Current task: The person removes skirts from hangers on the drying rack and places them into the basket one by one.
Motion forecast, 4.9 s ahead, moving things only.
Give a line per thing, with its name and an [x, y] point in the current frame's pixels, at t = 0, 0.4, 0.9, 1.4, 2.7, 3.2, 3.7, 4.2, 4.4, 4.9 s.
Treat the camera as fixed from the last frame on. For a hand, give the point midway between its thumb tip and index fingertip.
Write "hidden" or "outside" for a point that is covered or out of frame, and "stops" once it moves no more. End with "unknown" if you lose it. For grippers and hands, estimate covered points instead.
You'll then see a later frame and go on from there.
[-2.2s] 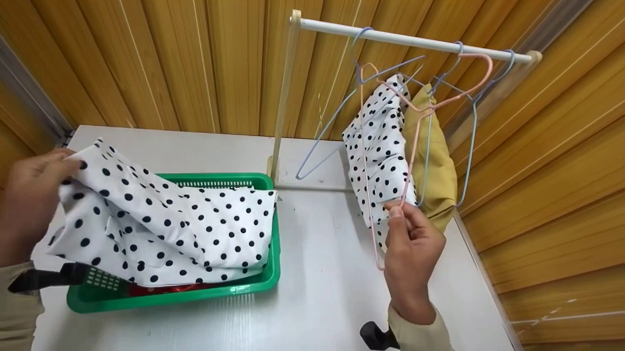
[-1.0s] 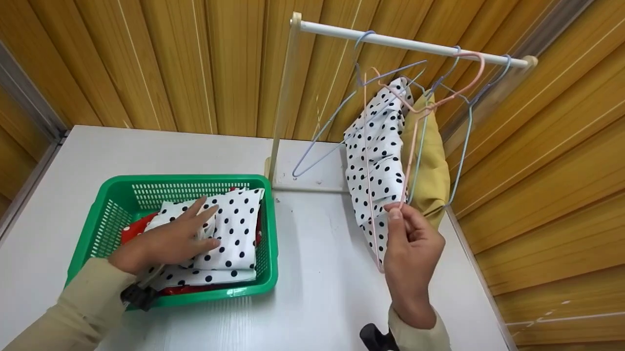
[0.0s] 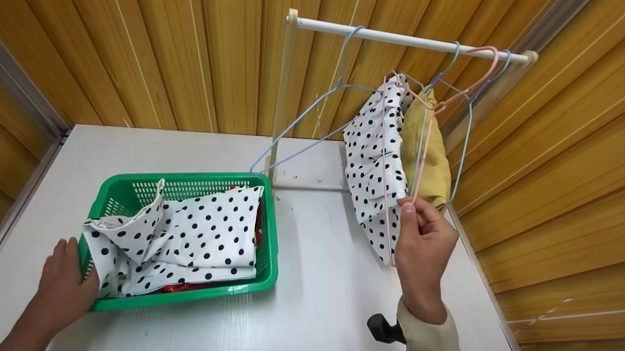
white polka-dot skirt: [181, 240] [202, 235] [200, 235] [195, 238] stops
pink wire hanger: [412, 146] [397, 143] [397, 145] [399, 144] [395, 124] [373, 121] [367, 120] [363, 119] [364, 120] [361, 126]
left hand: [90, 252] [183, 252] [190, 263] [152, 245] [78, 256] stops
right hand: [408, 207] [400, 203] [402, 204] [404, 201] [391, 172] [374, 167] [368, 164] [364, 163] [365, 165] [413, 165]

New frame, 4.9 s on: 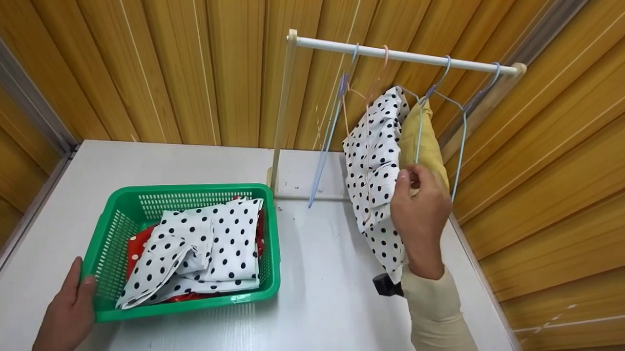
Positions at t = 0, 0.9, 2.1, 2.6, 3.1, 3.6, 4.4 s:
white polka-dot skirt: [374, 175] [373, 182] [363, 184] [363, 186] [354, 200] [348, 209] [358, 213]
light blue wire hanger: [419, 135] [420, 136] [408, 133] [406, 133] [397, 145] [393, 150] [389, 154]
left hand: [87, 267] [85, 268] [84, 266] [84, 267] [83, 266] [84, 265] [112, 247]
right hand: [410, 174] [420, 169] [410, 174] [407, 179] [401, 193] [396, 203] [392, 209]

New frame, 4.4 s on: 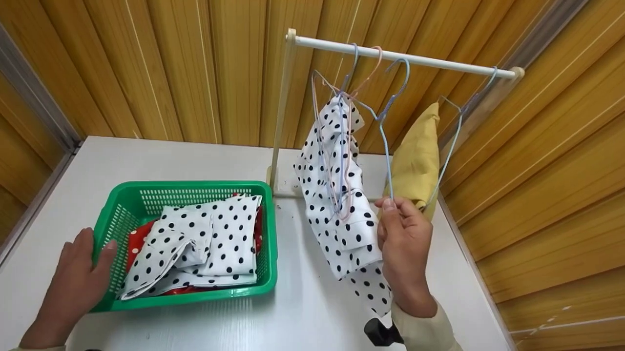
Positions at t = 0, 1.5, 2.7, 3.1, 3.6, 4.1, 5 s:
white polka-dot skirt: [339, 197] [334, 199] [325, 204] [326, 206] [321, 205] [317, 204] [299, 197]
light blue wire hanger: [383, 151] [380, 153] [389, 155] [402, 156] [408, 156] [411, 157] [405, 158]
left hand: [113, 240] [262, 184] [299, 200] [295, 203] [283, 211] [268, 213] [223, 206]
right hand: [386, 206] [382, 211] [392, 209] [408, 206] [418, 205] [428, 206] [416, 211]

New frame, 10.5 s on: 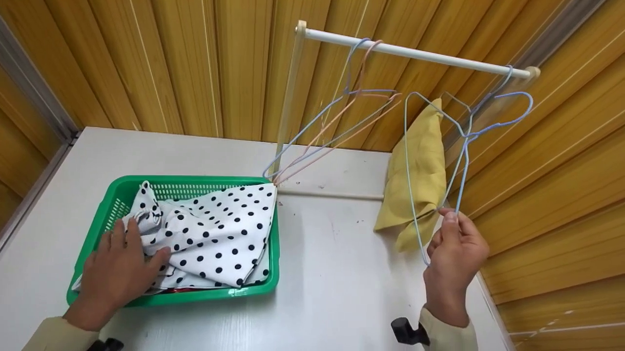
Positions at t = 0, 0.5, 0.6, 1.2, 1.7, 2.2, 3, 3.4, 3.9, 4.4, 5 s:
white polka-dot skirt: [200, 236] [191, 238] [186, 239] stops
light blue wire hanger: [439, 166] [441, 149] [441, 146] [438, 133] [411, 133] [393, 132] [376, 138] [387, 136] [373, 146] stops
left hand: [152, 237] [112, 239] [99, 241] [81, 255] [77, 261] stops
right hand: [449, 214] [453, 196] [452, 192] [445, 168] [425, 159] [408, 161] [389, 171] [391, 172] [408, 173] [439, 175] [484, 178]

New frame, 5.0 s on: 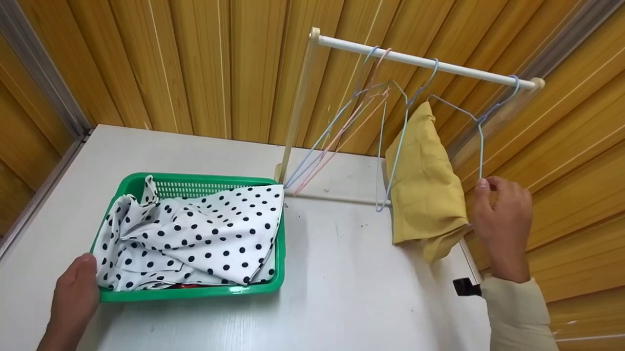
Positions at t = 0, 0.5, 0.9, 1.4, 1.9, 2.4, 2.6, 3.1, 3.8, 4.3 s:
blue wire hanger: [471, 148] [470, 149] [475, 149] [483, 145] [476, 147] [457, 152] [449, 154] [438, 156] [435, 157] [429, 158]
mustard yellow skirt: [426, 183] [425, 188] [429, 191] [431, 187] [425, 195] [410, 202] [406, 205] [398, 209] [395, 214] [392, 219]
left hand: [87, 256] [90, 257] [89, 256] [89, 256] [88, 255] [87, 255] [87, 255] [87, 256] [86, 238] [157, 221]
right hand: [489, 184] [479, 183] [486, 183] [492, 182] [488, 188] [471, 198] [464, 201] [454, 206] [449, 211] [441, 214]

